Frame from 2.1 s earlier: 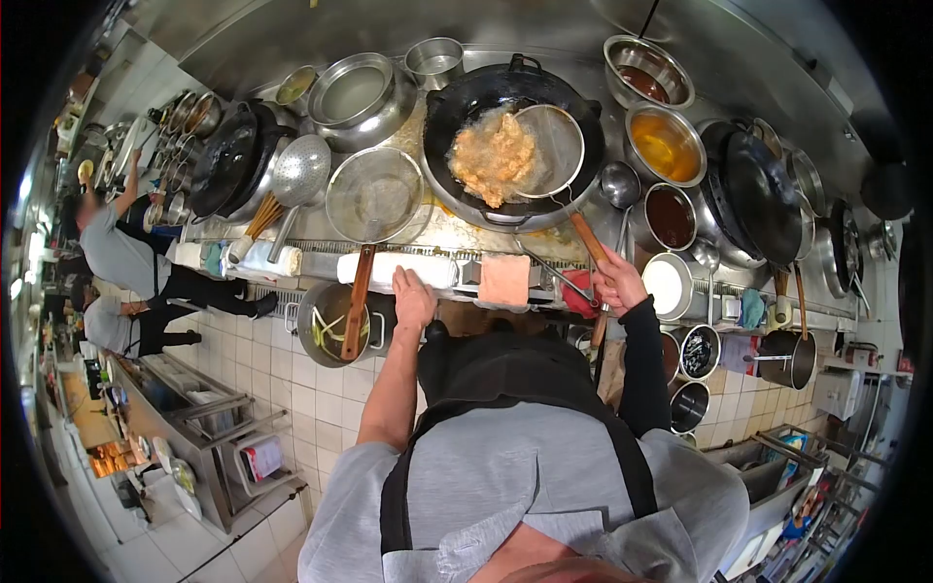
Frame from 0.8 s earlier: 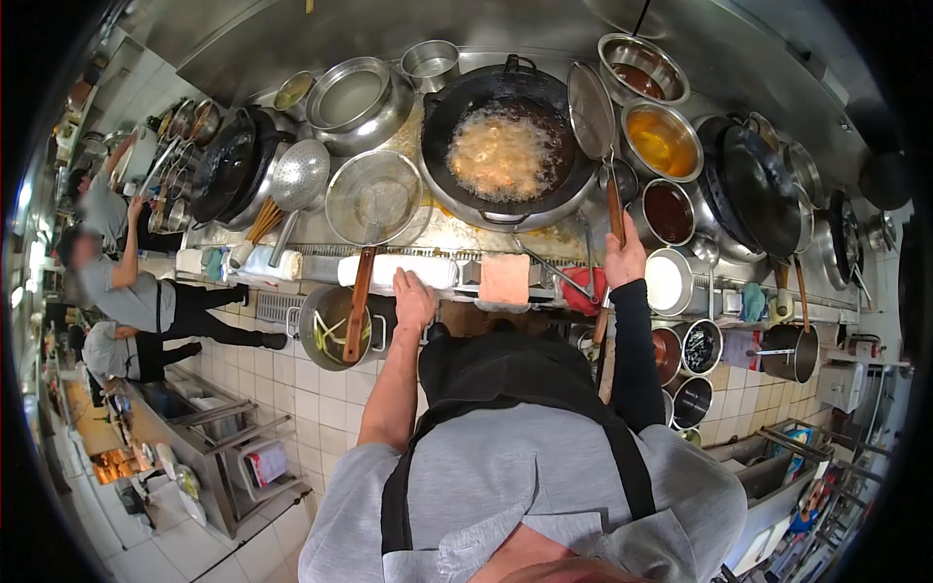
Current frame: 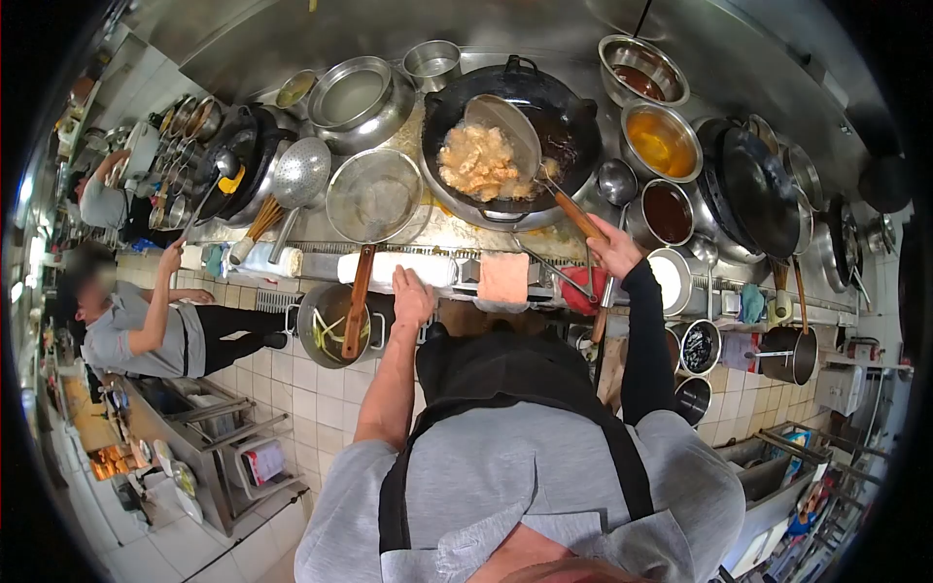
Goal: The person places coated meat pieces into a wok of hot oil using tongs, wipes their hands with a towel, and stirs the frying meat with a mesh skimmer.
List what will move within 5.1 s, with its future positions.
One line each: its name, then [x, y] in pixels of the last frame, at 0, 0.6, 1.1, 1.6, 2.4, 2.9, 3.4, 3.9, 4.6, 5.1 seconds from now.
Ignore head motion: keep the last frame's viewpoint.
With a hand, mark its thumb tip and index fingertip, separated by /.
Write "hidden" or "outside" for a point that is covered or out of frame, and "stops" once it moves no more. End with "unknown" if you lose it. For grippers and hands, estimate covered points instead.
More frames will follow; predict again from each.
small mesh skimmer with wooden handle: [518, 150] [513, 131] [469, 157] [576, 122] [521, 154] [539, 129] [509, 127] [509, 139] [559, 114] [561, 156]
batch of coated meat pieces: [480, 160] [497, 158] [506, 153] [506, 153] [476, 160] [490, 155] [489, 156] [494, 157] [505, 150] [498, 149]
right hand: [592, 241]/[589, 217] [597, 251]/[598, 215] [553, 274]/[554, 248] [599, 238]/[615, 210] [583, 238]/[576, 222] [586, 244]/[592, 219] [574, 238]/[579, 207] [577, 258]/[579, 224] [599, 233]/[609, 202] [580, 253]/[585, 235]

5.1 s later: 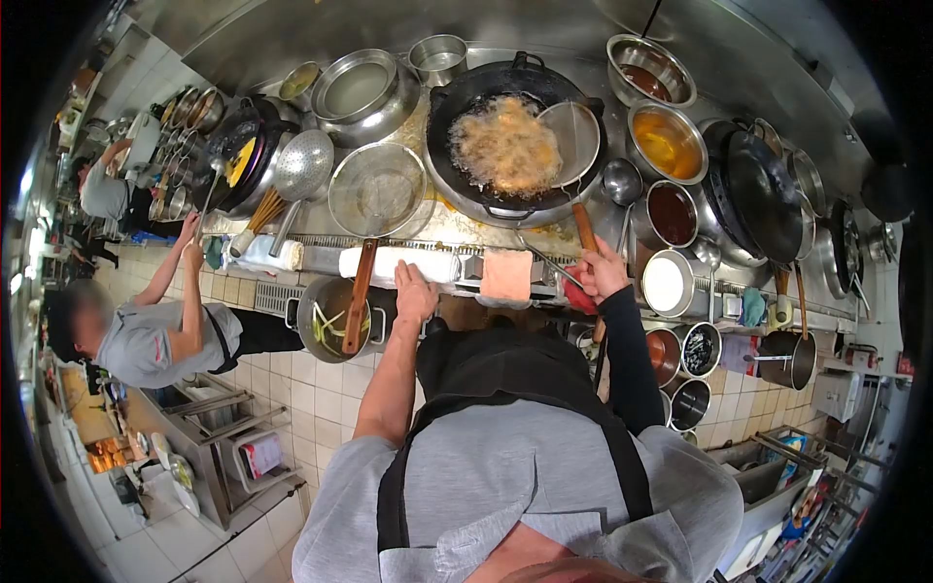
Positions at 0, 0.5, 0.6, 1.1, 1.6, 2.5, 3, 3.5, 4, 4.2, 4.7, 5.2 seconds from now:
small mesh skimmer with wooden handle: [569, 154] [560, 154] [555, 141] [589, 111] [566, 162] [409, 72] [585, 112] [536, 141] [537, 143] [539, 145] [514, 147] [525, 138]
batch of coated meat pieces: [506, 146] [502, 151] [504, 149] [500, 136] [500, 136] [500, 136] [500, 136] [484, 144] [494, 158] [496, 159] [501, 159] [513, 156]
right hand: [586, 253]/[590, 234] [596, 275]/[598, 252] [592, 262]/[598, 235] [603, 220]/[614, 199] [597, 277]/[596, 258] [465, 144]/[466, 119] [616, 217]/[628, 186] [580, 224]/[582, 205] [602, 253]/[604, 220] [608, 256]/[610, 220] [586, 265]/[584, 225] [586, 264]/[586, 224]

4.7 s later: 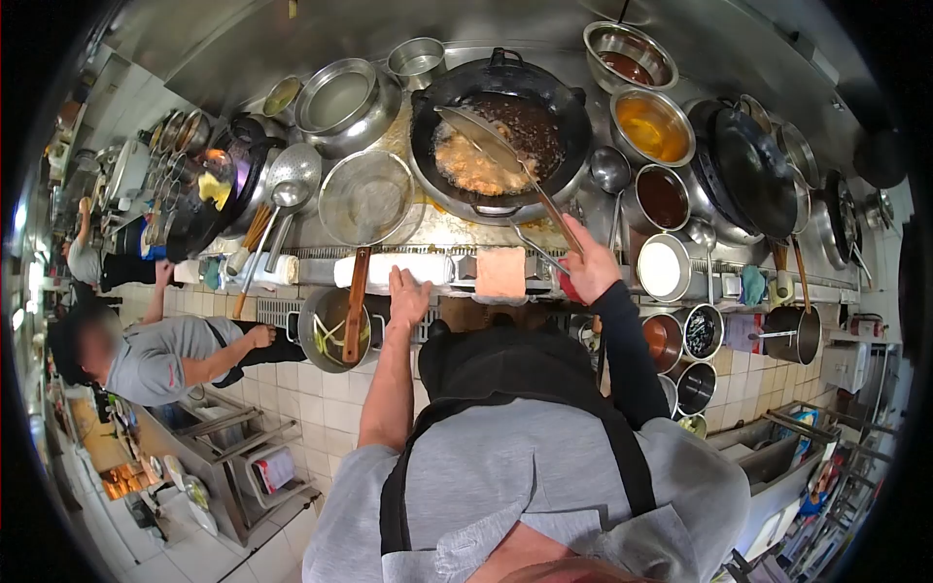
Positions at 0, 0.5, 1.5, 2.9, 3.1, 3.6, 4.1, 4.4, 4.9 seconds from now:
small mesh skimmer with wooden handle: [494, 144] [504, 133] [562, 114] [512, 145] [518, 127] [503, 120] [476, 116] [458, 140] [365, 197]
batch of coated meat pieces: [480, 157] [493, 153] [500, 145] [468, 138] [474, 140] [459, 143] [456, 146] [467, 146] [468, 147]
left hand: [428, 284]/[405, 270] [473, 229]/[468, 211] [507, 216]/[509, 211] [411, 269]/[403, 267] [414, 272]/[404, 265] [361, 292]/[358, 284] [348, 312]/[358, 319] [351, 311]/[352, 320] [350, 311]/[350, 321]
right hand: [576, 256]/[571, 216] [577, 255]/[573, 215] [604, 232]/[618, 201] [563, 240]/[565, 217] [557, 238]/[566, 212] [535, 236]/[550, 202] [503, 246]/[520, 219] [491, 258]/[506, 233] [406, 289]/[407, 282]

